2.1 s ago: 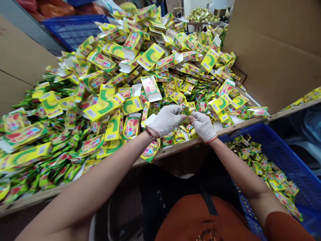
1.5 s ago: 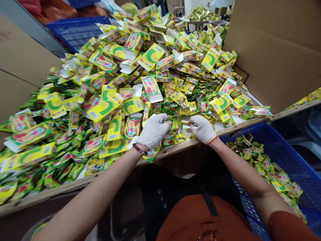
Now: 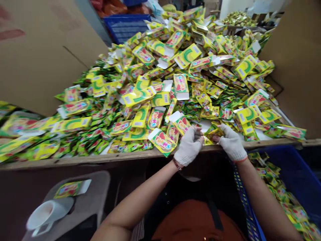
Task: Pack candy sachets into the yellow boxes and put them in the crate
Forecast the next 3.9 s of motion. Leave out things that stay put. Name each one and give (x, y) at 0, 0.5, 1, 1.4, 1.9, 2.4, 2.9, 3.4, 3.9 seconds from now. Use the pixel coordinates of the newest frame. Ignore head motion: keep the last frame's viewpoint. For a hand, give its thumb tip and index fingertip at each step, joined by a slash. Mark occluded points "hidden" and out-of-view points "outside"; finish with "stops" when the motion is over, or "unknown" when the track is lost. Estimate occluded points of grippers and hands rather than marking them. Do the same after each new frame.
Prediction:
bunch of candy sachets: (213, 134) (209, 137) (210, 137) (218, 132) (219, 144) (209, 153) (235, 145) (227, 155) (224, 157)
yellow candy box: (181, 123) (181, 123) (181, 123) (191, 128) (207, 136) (205, 133) (207, 151) (204, 155) (205, 157)
left hand: (205, 139)/(202, 131) (208, 139)/(203, 140) (208, 137)/(206, 137) (183, 128)/(195, 122) (200, 136)/(207, 139) (214, 140)/(206, 127) (204, 156)/(204, 143) (198, 159)/(206, 146) (198, 160)/(207, 147)
right hand: (212, 136)/(213, 128) (206, 141)/(206, 135) (206, 141)/(207, 135) (211, 134)/(211, 130) (225, 149)/(215, 141) (211, 158)/(207, 155) (236, 150)/(234, 143) (226, 153)/(223, 147) (218, 156)/(217, 148)

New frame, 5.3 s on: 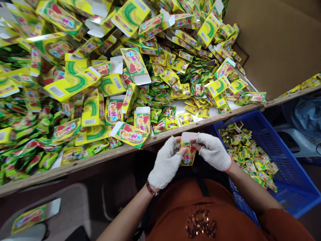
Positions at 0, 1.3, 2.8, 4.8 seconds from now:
yellow candy box: (188, 152) (189, 186) (283, 168) hidden
left hand: (188, 148)/(186, 140) (187, 178)/(182, 162) (154, 141)/(157, 137) (180, 122)/(179, 121)
right hand: (195, 146)/(193, 145) (189, 168)/(187, 170) (235, 134)/(214, 145) (191, 115)/(191, 117)

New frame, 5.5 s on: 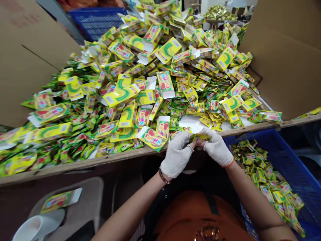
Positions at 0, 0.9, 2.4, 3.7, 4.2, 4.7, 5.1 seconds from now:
yellow candy box: (152, 138) (184, 146) (192, 155) (199, 173) (197, 190) stops
bunch of candy sachets: (197, 139) (198, 139) (199, 151) hidden hidden hidden hidden
left hand: (196, 141)/(195, 136) (184, 174)/(194, 159) (185, 161)/(187, 146) (198, 170)/(192, 161) (196, 182)/(189, 174) (196, 187)/(195, 175) (196, 181)/(198, 182)
right hand: (196, 140)/(196, 136) (195, 137)/(190, 133) (204, 151)/(200, 151) (202, 165)/(200, 162) (200, 178)/(197, 172) (201, 179)/(199, 182) (201, 181)/(199, 182)

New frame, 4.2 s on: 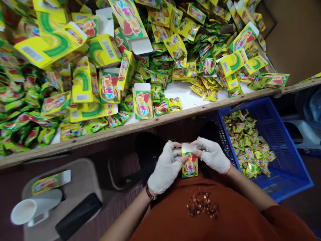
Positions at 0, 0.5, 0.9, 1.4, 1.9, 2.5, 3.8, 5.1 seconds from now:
yellow candy box: (190, 164) (190, 166) (191, 166) (311, 161) hidden hidden hidden hidden
yellow candy box: (143, 102) (143, 102) (143, 102) (143, 102) (143, 102) hidden (170, 109) (182, 116)
bunch of candy sachets: hidden hidden hidden hidden (173, 103) (178, 88) (196, 97) (192, 110)
left hand: (189, 156)/(180, 149) (189, 161)/(187, 149) (188, 155)/(190, 155) (162, 101)/(168, 103) (153, 89)/(154, 88) (169, 87)/(161, 89) (171, 118)/(165, 98) (176, 125)/(176, 105)
right hand: (192, 152)/(189, 146) (194, 152)/(191, 155) (194, 155)/(191, 156) (204, 113)/(202, 117) (173, 107)/(175, 102) (183, 84)/(182, 86) (195, 96)/(194, 90) (190, 113)/(193, 119)

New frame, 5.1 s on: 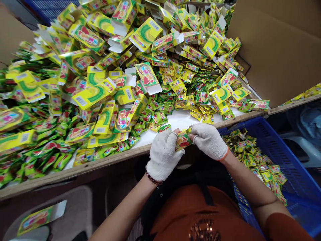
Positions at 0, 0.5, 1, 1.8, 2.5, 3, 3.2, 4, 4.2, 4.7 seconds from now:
yellow candy box: (183, 139) (185, 144) (193, 162) (192, 181) (192, 187) (193, 188) (193, 188) hidden hidden hidden
bunch of candy sachets: hidden hidden hidden hidden hidden hidden hidden (196, 116) (196, 113) (186, 137)
left hand: (178, 146)/(178, 130) (187, 148)/(187, 138) (192, 162)/(187, 149) (190, 175)/(185, 161) (188, 179)/(190, 171) (190, 180)/(191, 170) (190, 179)/(193, 179) (168, 131)/(168, 128) (170, 126)/(164, 131) (181, 130)/(182, 133)
right hand: (190, 136)/(193, 140) (190, 148)/(192, 154) (195, 152)/(192, 151) (194, 169)/(192, 165) (196, 176)/(193, 177) (200, 180)/(196, 183) (197, 181)/(196, 183) (197, 121)/(197, 116) (200, 119)/(197, 117) (195, 130)/(191, 132)

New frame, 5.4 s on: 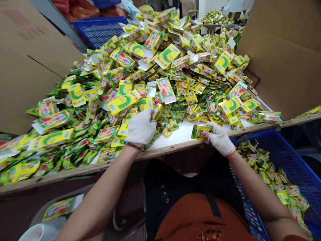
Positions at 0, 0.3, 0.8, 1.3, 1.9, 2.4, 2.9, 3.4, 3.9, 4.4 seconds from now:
bunch of candy sachets: (201, 133) (194, 142) (203, 137) (211, 132) (204, 142) (214, 134) (204, 143) stops
yellow candy box: (145, 104) (192, 127) (183, 139) (185, 140) (191, 145) (190, 141) (191, 144) (191, 145) (194, 146) (196, 147)
yellow candy box: (157, 112) (179, 123) stops
left hand: (158, 121)/(156, 115) (184, 132)/(179, 130) (187, 144)/(182, 142) (190, 146)/(185, 131) (194, 151)/(187, 137) (196, 150)/(187, 135) (196, 153)/(189, 140) (194, 150)/(190, 138) (189, 151)/(192, 135) (192, 151)/(195, 135)
right hand: (200, 132)/(201, 127) (195, 141)/(196, 139) (189, 149)/(186, 147) (213, 131)/(214, 128) (204, 139)/(204, 140) (212, 131)/(213, 128) (204, 141)/(205, 141) (203, 141)/(203, 141) (203, 140)/(204, 139) (203, 137)/(204, 140)

